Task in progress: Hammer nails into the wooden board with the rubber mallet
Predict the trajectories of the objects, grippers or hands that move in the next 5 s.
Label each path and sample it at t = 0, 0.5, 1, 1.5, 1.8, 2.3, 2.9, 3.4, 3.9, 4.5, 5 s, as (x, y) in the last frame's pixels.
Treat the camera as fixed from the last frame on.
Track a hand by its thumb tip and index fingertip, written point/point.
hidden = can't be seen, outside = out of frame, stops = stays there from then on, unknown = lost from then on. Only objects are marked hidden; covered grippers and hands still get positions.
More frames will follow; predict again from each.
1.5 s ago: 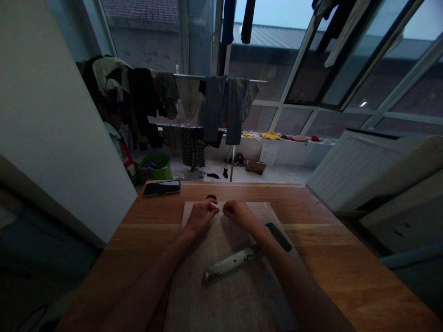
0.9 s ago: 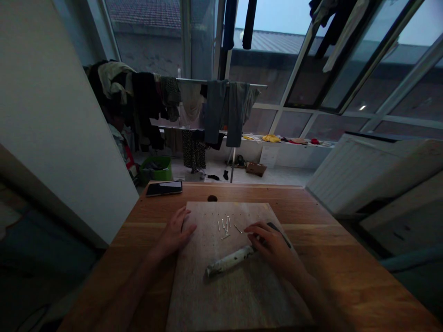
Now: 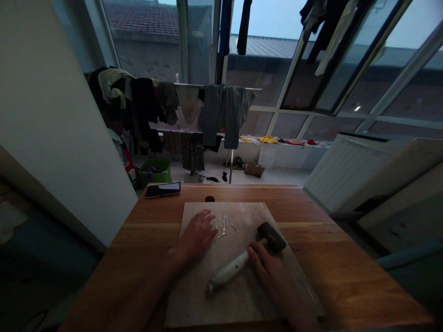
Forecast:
rubber mallet with white handle: (248, 255) (287, 272) (304, 268) (300, 268) (299, 267) (296, 263) (289, 248) (286, 241) (283, 243) stops
left hand: (216, 229)/(216, 218) (254, 259)/(250, 234) (258, 258)/(258, 248) (259, 253)/(262, 257) (262, 223)/(269, 224) (263, 217)/(269, 217) (264, 220)/(270, 219) (264, 221)/(269, 213) (264, 220)/(269, 212) (264, 224)/(265, 219) (256, 258)/(253, 244)
right hand: (251, 251)/(245, 250) (283, 276)/(282, 274) (297, 274)/(296, 257) (292, 272)/(293, 255) (290, 270)/(290, 255) (294, 270)/(290, 255) (281, 239)/(281, 236) (283, 232)/(276, 238) (277, 235)/(271, 231) (281, 233)/(280, 237) (279, 233)/(277, 233)

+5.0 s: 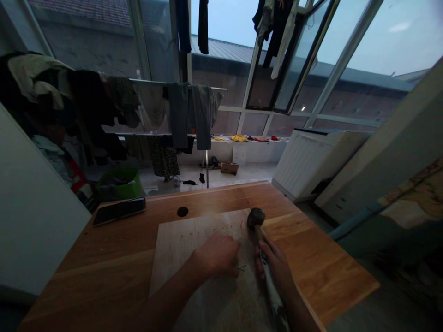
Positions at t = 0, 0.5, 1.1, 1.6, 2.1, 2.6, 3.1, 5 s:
rubber mallet with white handle: (264, 256) (264, 257) (263, 257) (263, 256) (253, 258) (252, 258) (266, 254) (244, 252)
left hand: (236, 274)/(233, 256) (229, 255)/(236, 260) (232, 219)/(236, 220) (233, 225)/(237, 224) (234, 225)/(237, 220) (233, 226)/(238, 218) (244, 272)/(242, 265) (224, 235)/(225, 226)
right hand: (256, 241)/(255, 237) (256, 240)/(255, 239) (257, 241)/(255, 234) (258, 243)/(254, 233) (248, 248)/(243, 236) (248, 248)/(243, 235) (260, 240)/(258, 246) (242, 248)/(238, 234)

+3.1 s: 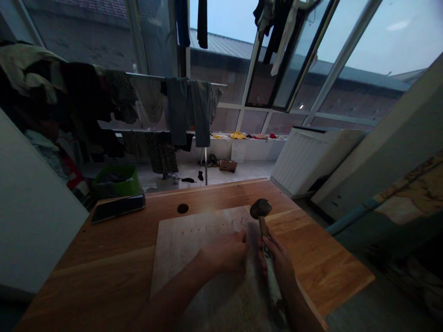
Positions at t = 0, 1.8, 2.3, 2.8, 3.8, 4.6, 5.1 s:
rubber mallet with white handle: (267, 249) (245, 248) (256, 247) (251, 249) (240, 252) (262, 243) (261, 244)
left hand: (245, 267)/(243, 260) (225, 231)/(226, 222) (236, 261)/(238, 257) (212, 222)/(216, 222) (213, 226)/(219, 217) (230, 239)/(227, 232) (240, 262)/(236, 258)
right hand: (261, 235)/(258, 241) (243, 243)/(239, 230) (255, 239)/(250, 230) unknown

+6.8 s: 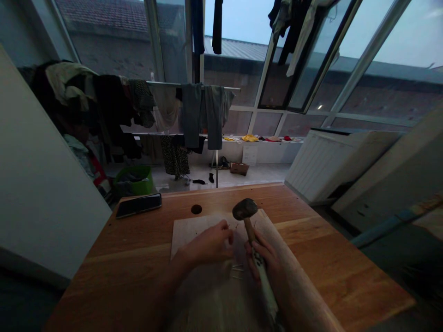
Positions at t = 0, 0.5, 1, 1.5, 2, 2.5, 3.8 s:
rubber mallet with white handle: (254, 250) (253, 251) (248, 250) (242, 250) (236, 254) (230, 259) (251, 249)
left hand: (230, 250)/(230, 245) (232, 265)/(235, 266) (211, 227)/(213, 226) (209, 230)/(213, 229) (210, 231)/(215, 222) (210, 230)/(213, 224) (227, 266)/(229, 267)

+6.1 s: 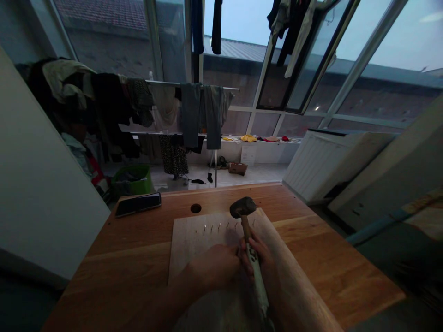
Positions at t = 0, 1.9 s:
rubber mallet with white handle: (250, 247) (216, 258)
right hand: (247, 238)/(240, 225) (210, 252)/(204, 237)

